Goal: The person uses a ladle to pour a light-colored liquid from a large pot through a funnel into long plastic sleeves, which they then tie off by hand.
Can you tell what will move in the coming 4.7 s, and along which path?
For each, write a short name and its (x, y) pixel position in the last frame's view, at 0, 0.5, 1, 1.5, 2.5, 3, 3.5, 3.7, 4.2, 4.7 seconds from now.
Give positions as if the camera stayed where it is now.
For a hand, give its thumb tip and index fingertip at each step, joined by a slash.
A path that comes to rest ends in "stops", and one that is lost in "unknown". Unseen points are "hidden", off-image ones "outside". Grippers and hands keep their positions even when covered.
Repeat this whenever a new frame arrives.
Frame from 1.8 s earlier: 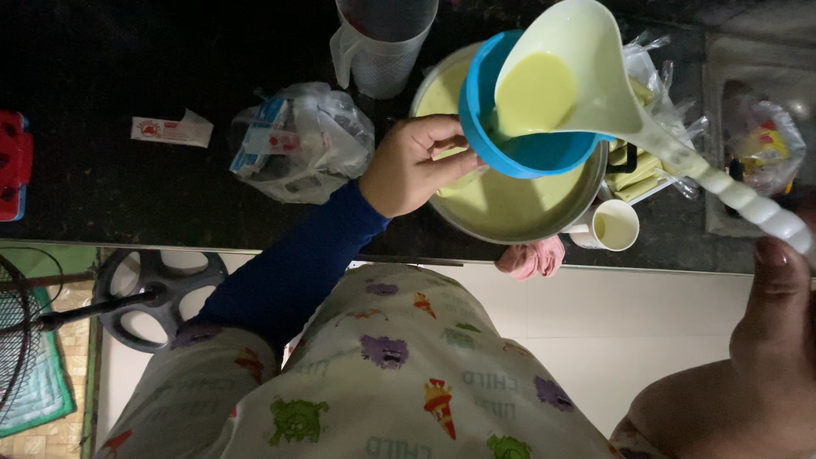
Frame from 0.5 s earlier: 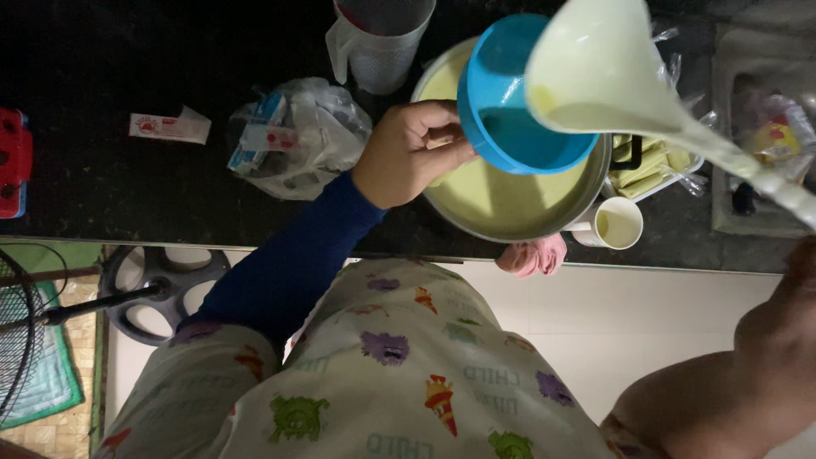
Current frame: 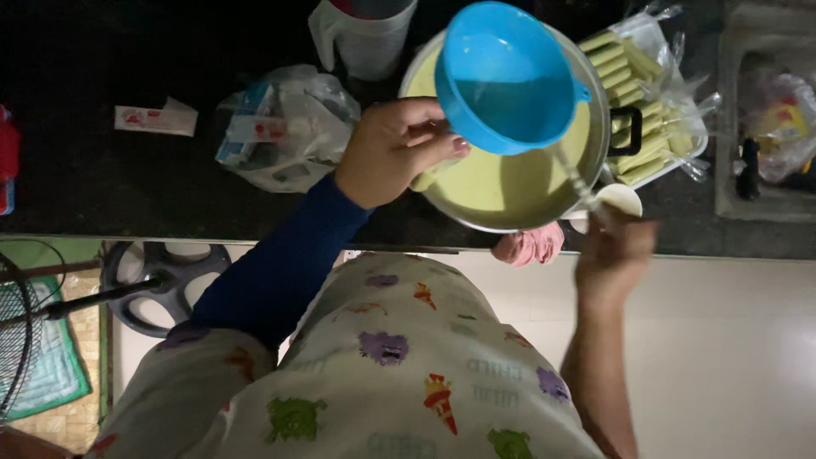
white plastic ladle: (566, 166) (659, 208) (632, 238) stops
blue plastic funnel: (506, 83) (482, 93) (500, 110) (518, 140) (663, 182) (623, 209) (626, 197) (626, 197) (626, 197) hidden
long clear plastic sleeve: (426, 179) (433, 177) (437, 202) (442, 225) (481, 218) (486, 208) (476, 179) (449, 167) (460, 174) (467, 167)
left hand: (461, 147)/(468, 127) (442, 150)/(453, 142) (453, 168)/(464, 150) (469, 204)/(479, 189) (481, 217)/(506, 189) (484, 207)/(508, 156) (473, 186)/(470, 89) (460, 179)/(480, 116) (467, 170)/(487, 164) (462, 178)/(482, 175)
right hand: (608, 218)/(615, 210) (678, 278)/(689, 275) (656, 228)/(679, 216) (591, 153)/(611, 161) (699, 223)/(698, 221) (597, 202)/(622, 181) (490, 159)/(490, 142) (473, 165)/(473, 148) (475, 152)/(478, 143) (490, 143)/(496, 119)

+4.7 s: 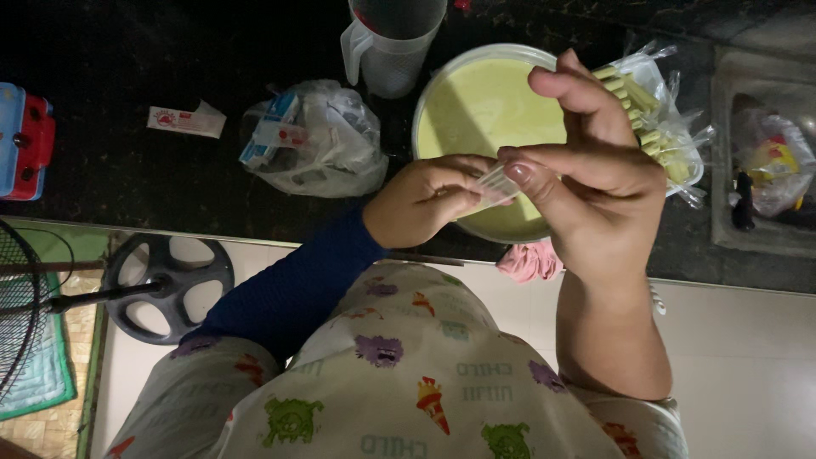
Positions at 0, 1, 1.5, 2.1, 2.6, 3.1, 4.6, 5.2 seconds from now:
long clear plastic sleeve: (485, 193) (491, 185) (494, 185) (508, 190) (529, 200) (534, 218) (533, 234) (530, 205)
left hand: (477, 201)/(496, 198) (499, 212)/(514, 208) (493, 203)/(525, 191) (505, 188)/(519, 205) (521, 205)/(530, 227) (524, 222)/(546, 238) (530, 226)/(551, 245) (531, 203)/(548, 205)
right hand: (511, 174)/(519, 152) (515, 171)/(525, 145) (530, 160)/(537, 140) (585, 119)/(583, 113) (659, 128)/(642, 122) (555, 228)/(535, 192) (566, 233)/(549, 228) (544, 179)/(547, 187)

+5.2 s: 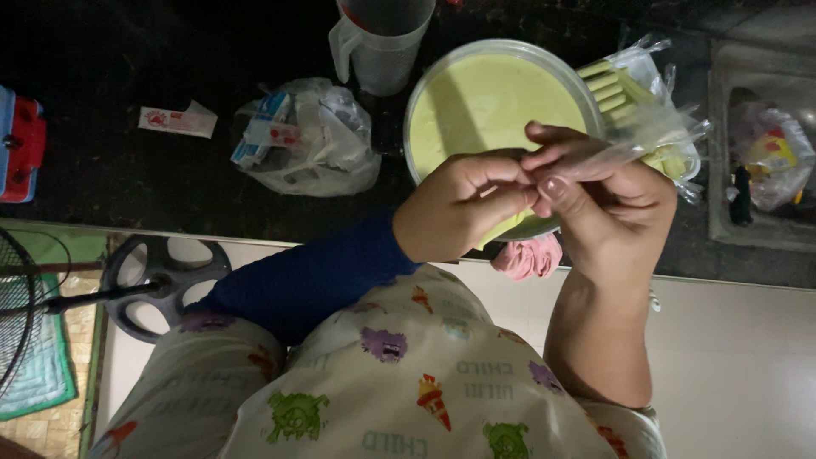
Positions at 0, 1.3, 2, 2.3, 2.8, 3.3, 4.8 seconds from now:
long clear plastic sleeve: (529, 201) (464, 167) (461, 189) (436, 230) (429, 224) (428, 223) (492, 191)
left hand: (529, 200)/(546, 202) (444, 126)/(455, 128) (453, 158)/(467, 163) (454, 212)/(467, 220) (447, 213)/(449, 222) (442, 218)/(443, 230) (497, 191)/(507, 186)
right hand: (543, 176)/(546, 183) (469, 230)/(485, 219) (478, 221)/(463, 201) (507, 182)/(507, 170) (491, 210)/(480, 182) (495, 211)/(489, 205) (485, 213)/(519, 193)

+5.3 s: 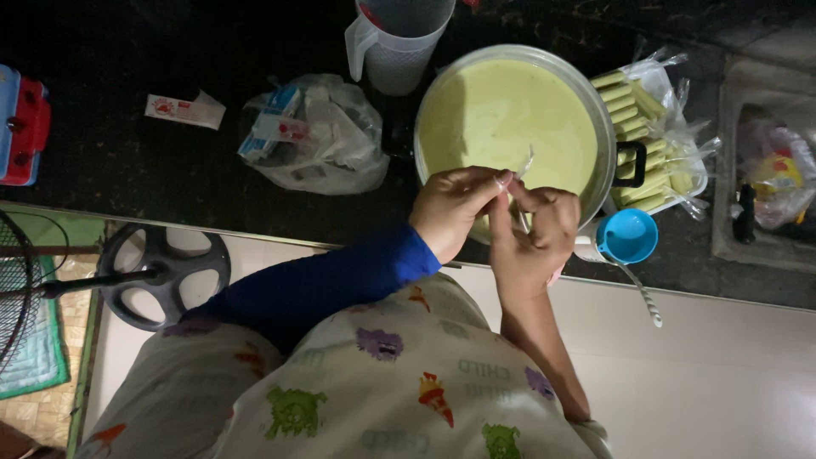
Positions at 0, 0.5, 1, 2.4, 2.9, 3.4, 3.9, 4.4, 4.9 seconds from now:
long clear plastic sleeve: (504, 190) (493, 209) (482, 224) (426, 182) (424, 196) (448, 186) (721, 96) (662, 71) hidden
left hand: (500, 182)/(510, 183) (501, 191)/(508, 187) (495, 199)/(507, 193) (417, 186)/(419, 197) (417, 210)/(438, 191) (453, 217)/(458, 192) (440, 197)/(440, 159) (379, 176)/(373, 150) (327, 146)/(316, 130)
right hand: (495, 196)/(510, 190) (521, 204)/(526, 205) (508, 219)/(514, 191) (436, 164)/(434, 165) (460, 122)/(457, 119) (447, 201)/(445, 178) (741, 103)/(780, 83) (659, 77)/(678, 71) (654, 64)/(689, 38)

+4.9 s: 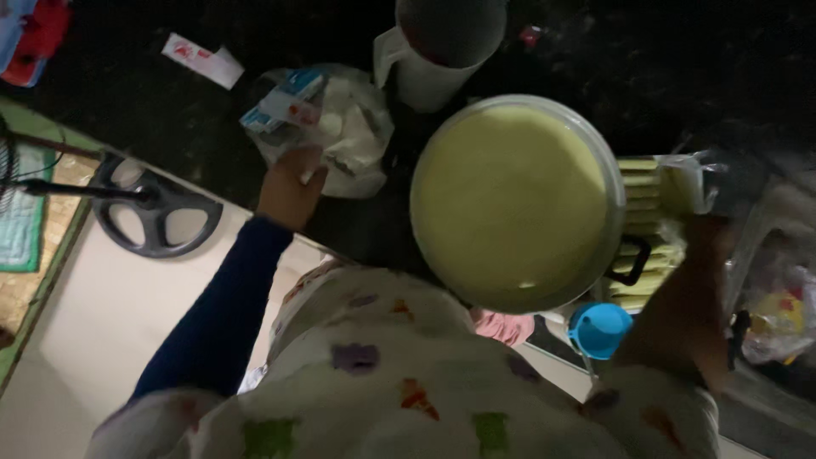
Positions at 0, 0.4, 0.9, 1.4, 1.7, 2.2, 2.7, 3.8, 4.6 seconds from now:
long clear plastic sleeve: hidden hidden hidden (312, 119) (319, 169) (329, 184) (356, 219) (362, 313) (379, 375)
left hand: (325, 169)/(320, 148) (323, 106)/(313, 93) (321, 103)/(309, 97) (315, 112)/(317, 106) (311, 170)/(312, 162) (310, 179)/(325, 181) (359, 192)/(372, 193) (367, 271)/(371, 272) (379, 358)/(359, 340)
right hand: (679, 193)/(723, 180) (621, 242)/(640, 209) (396, 314)/(404, 280) (341, 280)/(342, 251) (359, 198)/(336, 197) (336, 198)/(328, 191) (352, 245)/(348, 243) (356, 341)/(369, 302) (385, 358)/(382, 350)

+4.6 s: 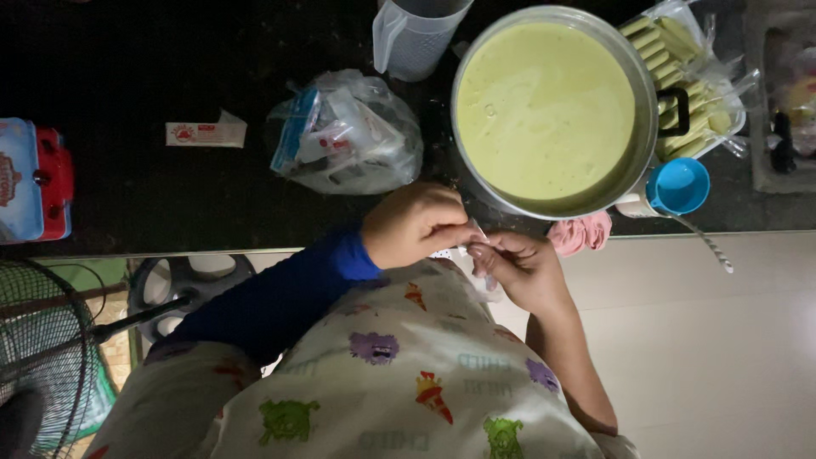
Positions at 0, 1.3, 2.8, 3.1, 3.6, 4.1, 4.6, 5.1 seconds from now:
white plastic ladle: (691, 228) (691, 228) (691, 228) (691, 228) (691, 228) (652, 210) (590, 90) (554, 94)
blue plastic funnel: (678, 186) (658, 178) (580, 137) (554, 144) (456, 136) (419, 108) (417, 102) (416, 99)
long clear plastic sleeve: (481, 261) (446, 228) (480, 227) (457, 241) (417, 228) (400, 196) (381, 189) (385, 180)
left hand: (475, 235)/(450, 232) (457, 191)/(457, 188) (466, 216)/(473, 200) (467, 208)/(475, 195) (412, 189)/(427, 183) (384, 165)/(397, 161) (378, 160)/(390, 154) (380, 159)/(393, 147)
right hand: (477, 253)/(471, 250) (623, 197)/(639, 205) (651, 181)/(651, 195) (627, 197)/(629, 205) (663, 209)/(692, 200) (691, 247)/(700, 242) (622, 136)/(627, 122) (585, 135)/(590, 121)

